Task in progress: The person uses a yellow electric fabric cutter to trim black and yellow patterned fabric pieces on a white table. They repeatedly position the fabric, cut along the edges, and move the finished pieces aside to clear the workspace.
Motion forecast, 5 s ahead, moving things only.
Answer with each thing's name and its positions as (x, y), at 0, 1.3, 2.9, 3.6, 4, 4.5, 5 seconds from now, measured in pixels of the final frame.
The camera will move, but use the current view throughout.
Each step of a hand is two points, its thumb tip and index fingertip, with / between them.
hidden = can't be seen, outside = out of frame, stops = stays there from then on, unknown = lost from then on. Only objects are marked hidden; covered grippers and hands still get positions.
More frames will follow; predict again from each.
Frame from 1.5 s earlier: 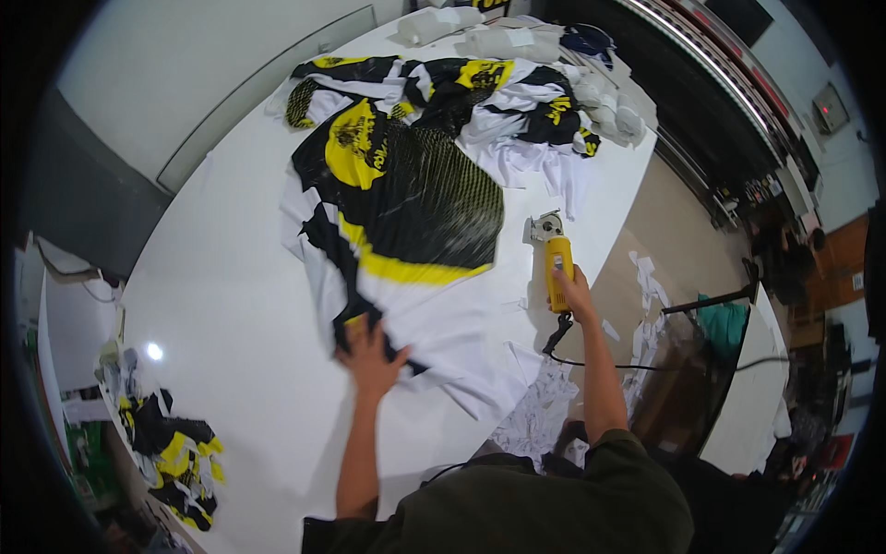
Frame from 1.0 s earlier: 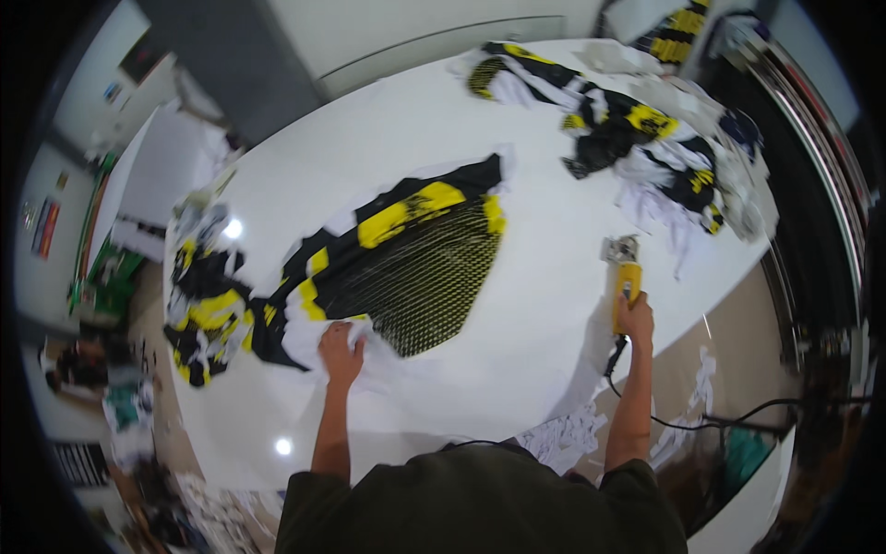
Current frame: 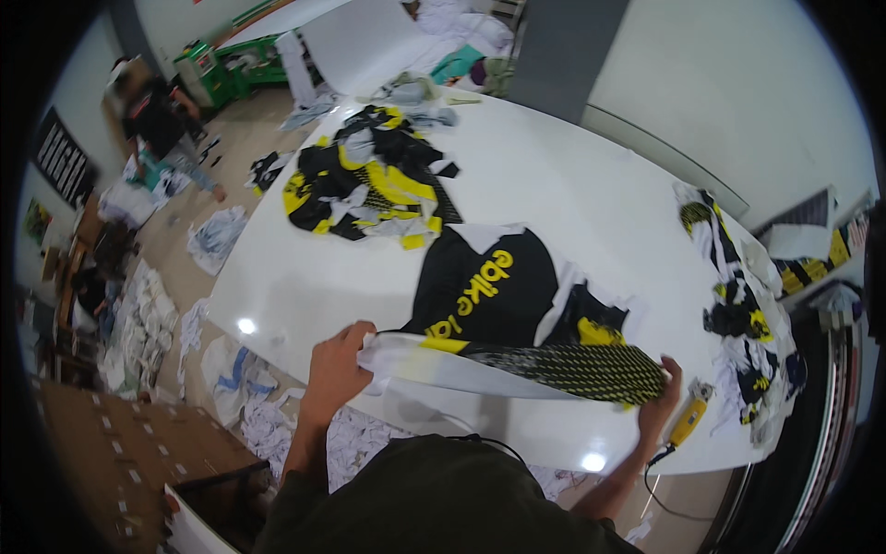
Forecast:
yellow electric fabric cutter: (689, 417) (689, 417) (689, 417) (689, 417) (693, 407) (681, 412) (610, 452)
black and yellow jersey fabric with round bike logo: (568, 353) (709, 198) (637, 290) (629, 296) stops
black sleeve fabric with yellow lettering: (485, 284) hidden (510, 224) (500, 243) stops
left hand: (364, 359)/(370, 336) (331, 119)/(334, 75) (460, 379)/(439, 336) (452, 408)/(429, 364) (462, 407)/(436, 369) unknown

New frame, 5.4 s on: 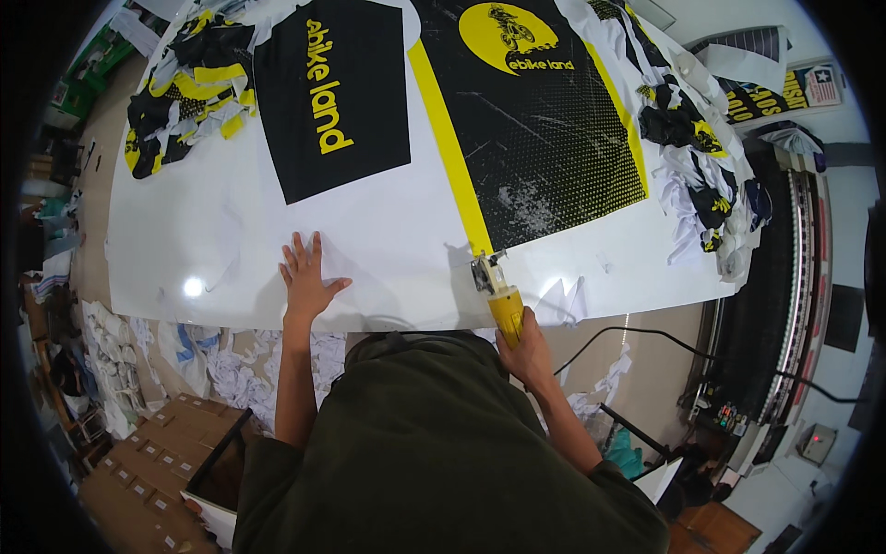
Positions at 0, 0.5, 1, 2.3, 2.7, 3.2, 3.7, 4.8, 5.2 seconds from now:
yellow electric fabric cutter: (504, 305) (499, 279) (485, 232) (435, 81) (427, 57) (423, 30) (421, 10) (571, 193) (528, 231)
black sleeve fabric with yellow lettering: (332, 94) (332, 94) (332, 94) (332, 94) (332, 94) (332, 94) (332, 94) (299, 159) (292, 166)
right hand: (501, 334)/(522, 312) (493, 307)/(517, 285) (483, 263)/(506, 243) (436, 109)/(460, 96) (425, 82)/(452, 72) (421, 54)/(447, 44) (418, 28)/(445, 16) (556, 205)/(570, 209) (510, 253)/(535, 251)

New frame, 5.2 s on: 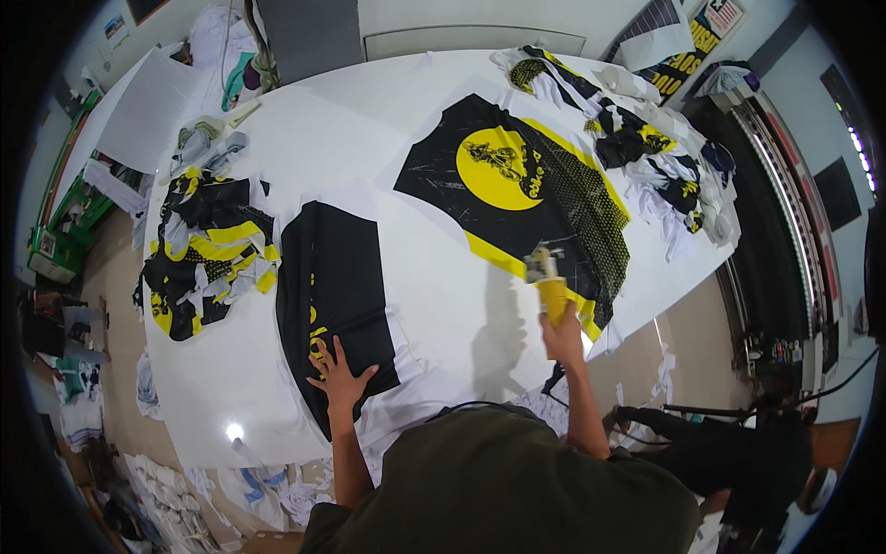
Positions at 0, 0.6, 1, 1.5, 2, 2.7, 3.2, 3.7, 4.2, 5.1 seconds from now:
yellow electric fabric cutter: (551, 294) (493, 271) (494, 267) (491, 249) (482, 234) (465, 212) (477, 201) (476, 208) (471, 212) (447, 197)
right hand: (543, 317)/(561, 306) (486, 294)/(509, 285) (486, 290)/(510, 282) (488, 273)/(509, 259) (486, 258)/(501, 241) (476, 234)/(486, 213) (485, 219)/(491, 192) (483, 230)/(482, 208) (482, 235)/(491, 211) (460, 216)/(463, 188)

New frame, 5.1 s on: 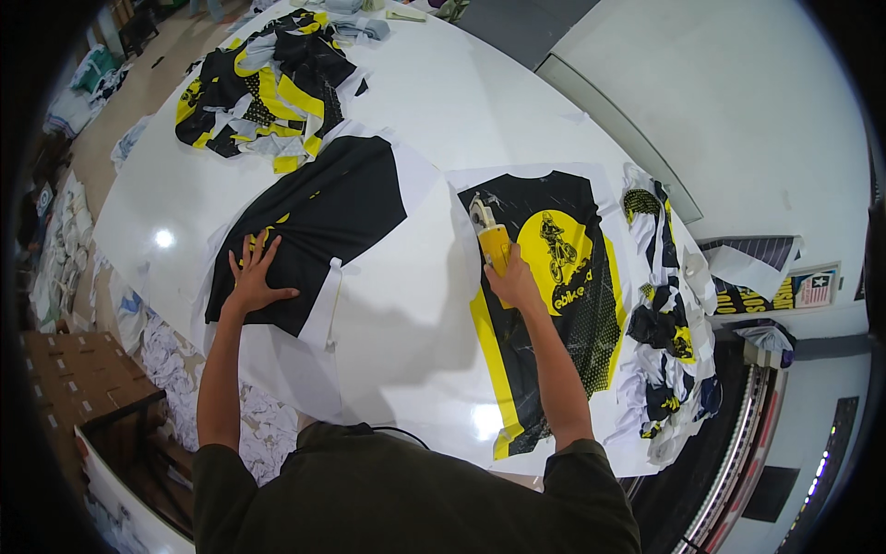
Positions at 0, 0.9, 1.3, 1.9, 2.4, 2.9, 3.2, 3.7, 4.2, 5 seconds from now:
yellow electric fabric cutter: (493, 242) (488, 193) (517, 208) (608, 387) (580, 451) (527, 408) (453, 450) (414, 456) (423, 447) (445, 422)
black and yellow jersey fabric with round bike logo: (556, 302) (556, 302) (556, 302) (556, 302) (532, 281) (493, 225) (450, 245) (442, 252) (433, 260) (431, 255)
black sleeve fabric with yellow lettering: hidden (297, 231) (295, 240) (272, 240) stops
right hand: (488, 267)/(512, 247) (484, 218)/(498, 206) (518, 197)/(513, 205) (614, 390)/(605, 387) (579, 453)/(574, 453) (513, 424)/(531, 419) (435, 467)/(461, 463) (392, 471)/(418, 472) (401, 460)/(426, 463) (423, 436)/(447, 441)

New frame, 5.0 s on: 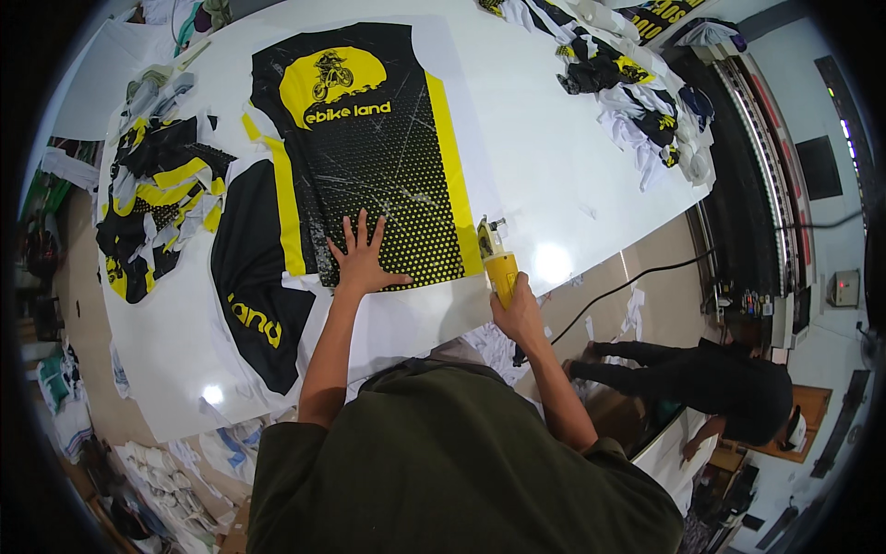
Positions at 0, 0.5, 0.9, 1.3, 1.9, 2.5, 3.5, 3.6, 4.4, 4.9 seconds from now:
yellow electric fabric cutter: (500, 269) (492, 221) (478, 162) (468, 115) (468, 93) (468, 94) (438, 64) (437, 62) (456, 27) (538, 187)
left hand: (407, 288)/(380, 219) (411, 290)/(381, 220) (411, 290)/(382, 223) (413, 293)/(383, 229) (400, 304)/(376, 237) (394, 307)/(370, 239) (409, 303)/(381, 237) (410, 302)/(381, 237) (404, 307)/(383, 247) (411, 204)/(375, 173)
right hand: (495, 295)/(516, 282) (488, 247)/(508, 237) (476, 184)/(496, 176) (463, 135)/(485, 126) (472, 112)/(486, 98) (480, 111)/(482, 92) (433, 81)/(456, 68) (432, 79)/(455, 66) (441, 36)/(466, 34) (526, 196)/(545, 192)

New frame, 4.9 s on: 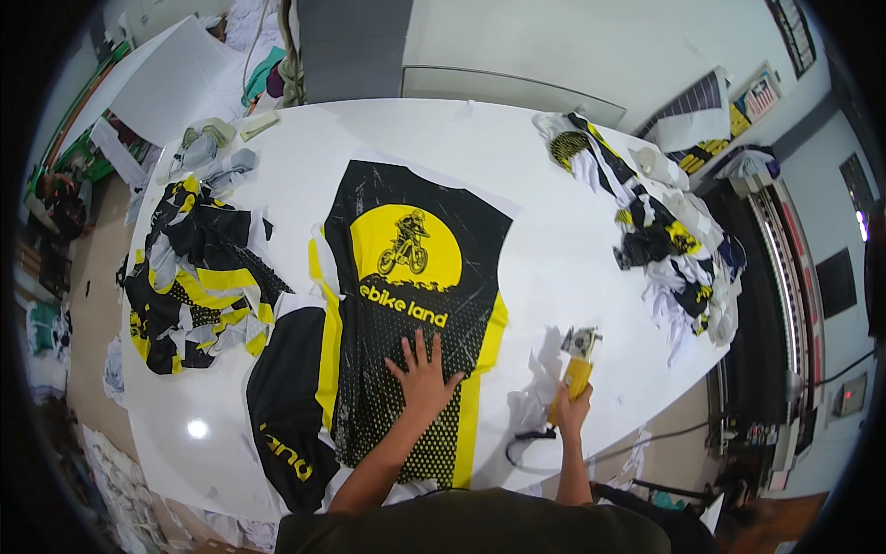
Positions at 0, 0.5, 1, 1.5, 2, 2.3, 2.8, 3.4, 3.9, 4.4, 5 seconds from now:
yellow electric fabric cutter: (576, 374) (541, 453) (532, 430) (530, 412) (525, 379) (520, 352) (531, 354) (520, 337) (503, 321) (492, 289) (502, 287)
black and yellow jersey fabric with round bike logo: (408, 319) (391, 366) (392, 376) stops
left hand: (457, 380)/(428, 342) (381, 449)/(369, 393) (383, 461)/(372, 397) (382, 463)/(373, 398) unknown
right hand: (564, 383)/(581, 378) (539, 476)/(559, 459) (529, 455)/(548, 438) (527, 436)/(546, 419) (521, 401)/(541, 387) (516, 376)/(536, 363) (535, 376)/(548, 353) (530, 360)/(537, 334) (506, 345)/(522, 326) (485, 310)/(508, 297) (502, 310)/(519, 289)

